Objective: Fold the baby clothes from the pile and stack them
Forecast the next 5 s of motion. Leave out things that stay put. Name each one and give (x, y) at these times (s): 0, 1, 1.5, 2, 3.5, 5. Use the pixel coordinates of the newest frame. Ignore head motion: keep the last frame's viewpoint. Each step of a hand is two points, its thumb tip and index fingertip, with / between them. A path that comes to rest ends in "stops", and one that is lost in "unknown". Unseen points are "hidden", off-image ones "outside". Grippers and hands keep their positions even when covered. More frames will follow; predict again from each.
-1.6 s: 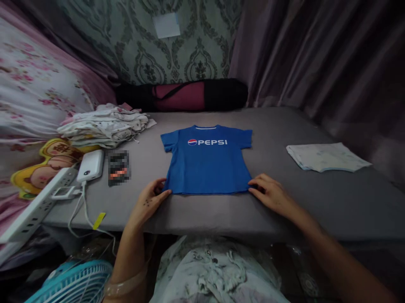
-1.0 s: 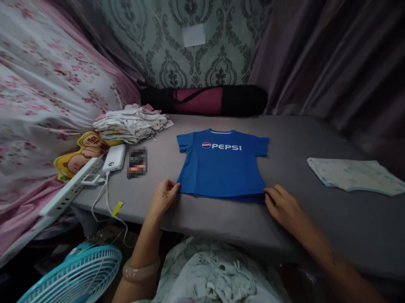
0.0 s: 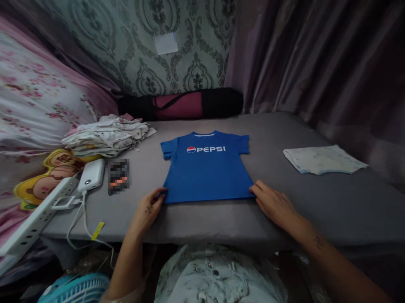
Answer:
right hand: (260, 196)/(253, 197) (230, 193)/(226, 177) (229, 152)/(228, 159) (214, 138)/(216, 133) (253, 186)/(251, 184) (237, 194)/(226, 189)

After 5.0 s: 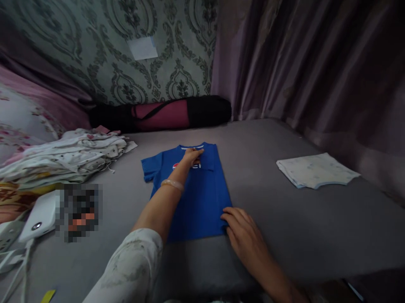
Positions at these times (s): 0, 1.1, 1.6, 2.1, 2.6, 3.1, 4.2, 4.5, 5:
left hand: (204, 149)/(199, 149) (199, 152)/(199, 147) (197, 149)/(199, 146) (206, 159)/(212, 158) (221, 171)/(215, 160) (233, 216)/(228, 196) (178, 205)/(172, 193) stops
right hand: (233, 226)/(219, 220) (207, 151)/(211, 145) (207, 158)/(208, 150) (216, 153)/(209, 149) (204, 145)/(207, 141) (200, 151)/(206, 144) (199, 154)/(207, 148) (202, 151)/(209, 145) (205, 180)/(211, 167)

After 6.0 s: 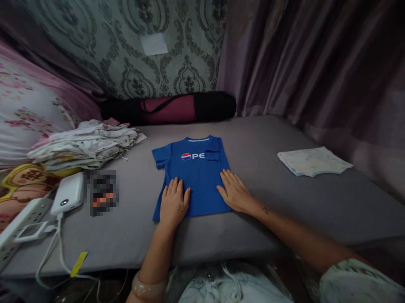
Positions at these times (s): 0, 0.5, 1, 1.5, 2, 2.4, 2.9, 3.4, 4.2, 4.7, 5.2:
blue Pepsi T-shirt: (197, 174) (197, 174) (197, 174) (197, 174) (194, 174) (198, 175) (199, 175) (208, 173) (209, 173) (207, 173) (203, 174)
left hand: (189, 189)/(183, 180) (189, 189)/(183, 180) (189, 189)/(183, 180) (188, 189)/(183, 181) (165, 186)/(165, 183) (163, 191)/(162, 193) (163, 198)/(166, 198) (185, 200)/(190, 193) (184, 211)/(189, 203) (186, 213)/(192, 210) (173, 202)/(177, 198)
right hand: (218, 187)/(221, 174) (208, 147)/(214, 141) (204, 145)/(212, 140) (195, 142)/(203, 137) (179, 147)/(183, 141) (148, 159)/(155, 152) (167, 144)/(165, 145) (194, 148)/(194, 146) (188, 146)/(187, 143) (172, 149)/(180, 141) (171, 158)/(177, 148)

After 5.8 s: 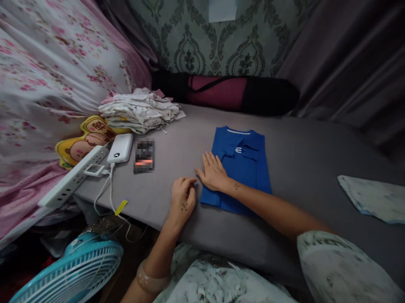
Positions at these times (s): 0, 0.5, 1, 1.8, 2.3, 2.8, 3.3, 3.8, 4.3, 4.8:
left hand: (191, 186)/(198, 181) (185, 185)/(190, 179) (225, 204)/(218, 197) (223, 199)/(224, 184) (216, 149)/(219, 148) (221, 137)/(227, 134) (216, 135)/(223, 133) (213, 147)/(216, 142) (223, 190)/(222, 177) (225, 194)/(226, 178)
right hand: (196, 168)/(203, 155) (193, 198)/(195, 177) (232, 150)/(233, 141) (216, 165)/(212, 154) (239, 136)/(242, 137) (238, 137)/(238, 135) (227, 146)/(218, 145) (218, 135)/(220, 127) (214, 137)/(218, 130) (221, 137)/(221, 130)

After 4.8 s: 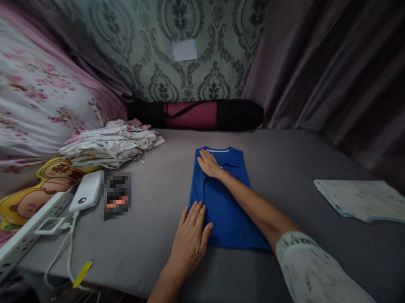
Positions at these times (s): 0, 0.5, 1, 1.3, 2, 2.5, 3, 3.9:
blue Pepsi T-shirt: (223, 193) (223, 193) (223, 193) (222, 194) (222, 193) (222, 181) stops
left hand: (209, 225)/(208, 205) (213, 226)/(209, 205) (197, 245)/(199, 225) (195, 246)/(203, 234) (187, 226)/(203, 219) (198, 197)/(196, 200) (192, 195)/(189, 193) (211, 211)/(216, 195)
right hand: (199, 159)/(200, 151) (223, 162)/(229, 154) (247, 222)/(241, 214) (253, 253)/(242, 234) (266, 235)/(245, 220) (255, 201)/(250, 195) (254, 204)/(251, 194) (231, 224)/(220, 205)

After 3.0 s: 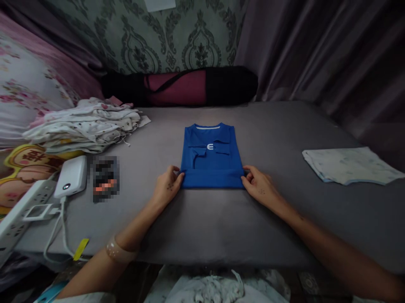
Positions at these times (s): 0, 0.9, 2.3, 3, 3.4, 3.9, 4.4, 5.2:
blue Pepsi T-shirt: (212, 157) (211, 158) (211, 158) (211, 158) (211, 158) (211, 158) (211, 157) (215, 175)
left hand: (182, 174)/(180, 172) (202, 186)/(207, 171) (209, 191)/(207, 173) (199, 185)/(194, 169) (201, 187)/(198, 169) (207, 194)/(209, 185) (204, 187)/(205, 183) (178, 209)/(199, 201)
right hand: (244, 177)/(241, 168) (221, 196)/(210, 180) (214, 203)/(207, 183) (227, 193)/(224, 172) (227, 194)/(220, 176) (221, 198)/(213, 181) (238, 183)/(224, 174) (267, 207)/(241, 197)

